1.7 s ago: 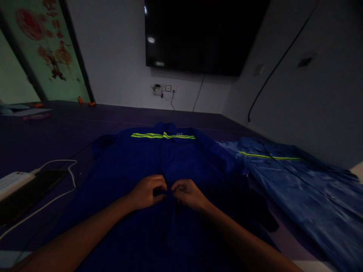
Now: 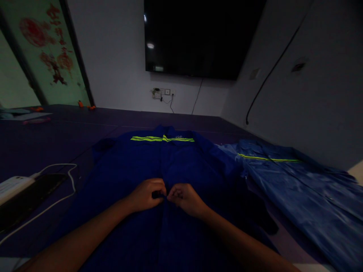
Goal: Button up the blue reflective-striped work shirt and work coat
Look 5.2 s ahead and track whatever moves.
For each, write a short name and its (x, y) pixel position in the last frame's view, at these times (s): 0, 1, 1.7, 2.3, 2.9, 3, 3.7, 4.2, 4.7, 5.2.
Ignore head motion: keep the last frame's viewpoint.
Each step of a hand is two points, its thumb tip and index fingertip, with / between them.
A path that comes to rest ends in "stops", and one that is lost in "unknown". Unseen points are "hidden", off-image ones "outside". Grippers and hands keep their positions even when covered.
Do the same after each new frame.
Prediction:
left hand: (161, 199)/(165, 199) (161, 199)/(163, 201) (163, 202)/(168, 205) (164, 209)/(158, 212) (164, 244)/(170, 249) (165, 242)/(170, 248) (162, 247)/(169, 249) (164, 245)/(164, 242) (160, 245)/(162, 239) (162, 254)/(166, 238)
right hand: (167, 199)/(169, 200) (169, 198)/(170, 199) (171, 197)/(172, 199) (171, 199)/(175, 202) (180, 239)/(179, 244) (179, 238)/(179, 243) (176, 247)/(168, 255) (173, 247)/(167, 251) (174, 249)/(170, 257) (171, 242)/(171, 249)

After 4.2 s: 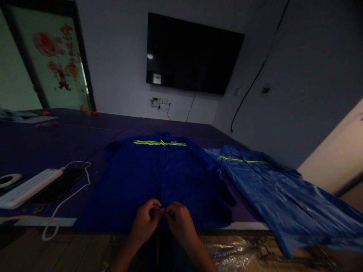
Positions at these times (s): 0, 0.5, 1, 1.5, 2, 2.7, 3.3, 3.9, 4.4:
dark blue reflective-striped work shirt: (161, 177) (161, 177) (161, 176) (161, 176) (161, 177) (161, 173) (161, 173) (161, 170) (168, 179)
left hand: (163, 208)/(163, 209) (160, 212)/(161, 209) (161, 216)/(164, 208) (164, 209)/(165, 209) (164, 211)/(165, 209) (147, 146)/(144, 142) (142, 139)/(137, 134) (137, 140)/(137, 137) (126, 128)/(123, 124)
right hand: (168, 214)/(164, 217) (169, 214)/(166, 219) (167, 211)/(167, 216) (168, 206)/(168, 212) (168, 206)/(168, 212) (179, 150)/(181, 146) (181, 142)/(186, 136) (188, 143)/(187, 141) (222, 139)/(221, 138)

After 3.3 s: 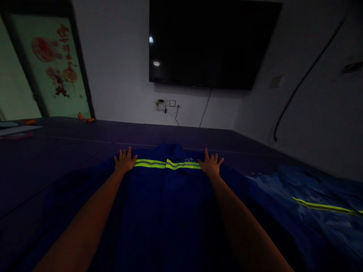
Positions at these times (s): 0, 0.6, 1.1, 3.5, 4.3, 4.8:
dark blue reflective-striped work shirt: (166, 210) (168, 214) outside hidden hidden hidden
left hand: (136, 156)/(129, 149) (123, 163)/(124, 157) (5, 161)/(25, 142) (138, 172)/(148, 171) outside outside
right hand: (199, 160)/(207, 151) (215, 166)/(213, 161) outside/(362, 179) outside outside outside

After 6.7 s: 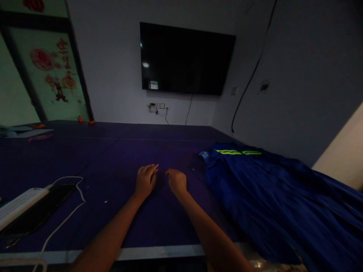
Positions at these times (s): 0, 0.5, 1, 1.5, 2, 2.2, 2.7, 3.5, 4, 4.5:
left hand: (154, 174)/(159, 167) (150, 175)/(159, 169) (152, 173)/(156, 162) (153, 200)/(158, 193) (40, 209)/(25, 210) (63, 204)/(38, 214) (71, 196)/(38, 207) (65, 198)/(35, 206) (37, 219)/(24, 215) (159, 251)/(166, 242)
right hand: (170, 175)/(165, 174) (170, 174)/(165, 166) (169, 174)/(164, 166) (174, 175)/(167, 169) (171, 175)/(166, 170) (171, 175)/(166, 170) (169, 176)/(164, 171) (169, 176)/(164, 172) (171, 173)/(166, 170) (209, 175)/(219, 171)

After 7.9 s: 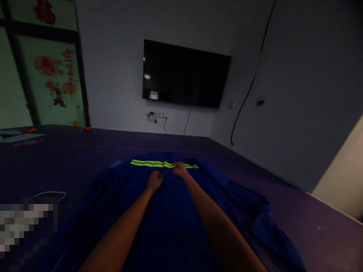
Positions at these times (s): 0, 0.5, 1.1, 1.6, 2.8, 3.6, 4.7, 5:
dark blue reflective-striped work shirt: (167, 208) (165, 196) stops
left hand: (163, 175)/(163, 178) (163, 171)/(160, 171) (163, 171)/(165, 171) (163, 172)/(168, 168) (163, 168)/(165, 168) (162, 168)/(165, 168) (163, 169)/(166, 166) (163, 169)/(166, 165)
right hand: (176, 169)/(172, 166) (167, 169)/(168, 171) (168, 169)/(167, 172) (168, 169)/(168, 172) (168, 170)/(166, 169) stops

